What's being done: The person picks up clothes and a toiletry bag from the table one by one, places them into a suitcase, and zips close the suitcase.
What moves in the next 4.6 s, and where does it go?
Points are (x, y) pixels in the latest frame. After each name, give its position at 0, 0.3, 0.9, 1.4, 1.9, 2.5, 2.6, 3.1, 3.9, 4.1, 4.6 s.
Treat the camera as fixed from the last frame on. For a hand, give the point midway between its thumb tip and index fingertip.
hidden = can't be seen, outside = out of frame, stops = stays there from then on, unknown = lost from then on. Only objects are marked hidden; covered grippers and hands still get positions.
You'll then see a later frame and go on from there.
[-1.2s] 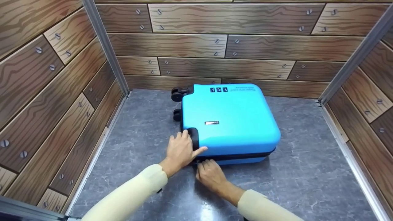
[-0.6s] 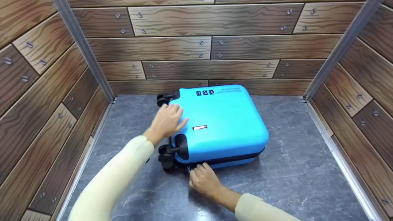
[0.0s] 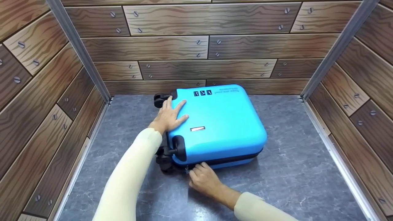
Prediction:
blue hard-shell suitcase: (215, 125) (215, 125) (214, 126) (209, 123) (208, 123) (209, 123) (209, 122) (211, 115) (214, 115) (215, 117) (218, 118)
left hand: (192, 110) (185, 110) (182, 114) (179, 123) (170, 113) (173, 117) (174, 116) (186, 119) (189, 122) (190, 124) (196, 136)
right hand: (199, 177) (199, 177) (201, 179) (220, 176) (216, 178) (221, 172) (225, 168) (246, 159) (233, 169) (231, 169) (227, 169)

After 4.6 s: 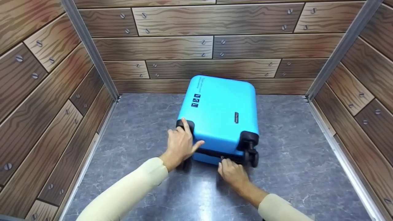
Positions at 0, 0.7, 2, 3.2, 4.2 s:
blue hard-shell suitcase: (220, 115) (220, 116) (227, 118) (200, 122) hidden
left hand: (199, 131) (201, 129) (223, 120) (227, 144) unknown
right hand: (229, 165) (228, 164) (262, 154) (251, 156) unknown

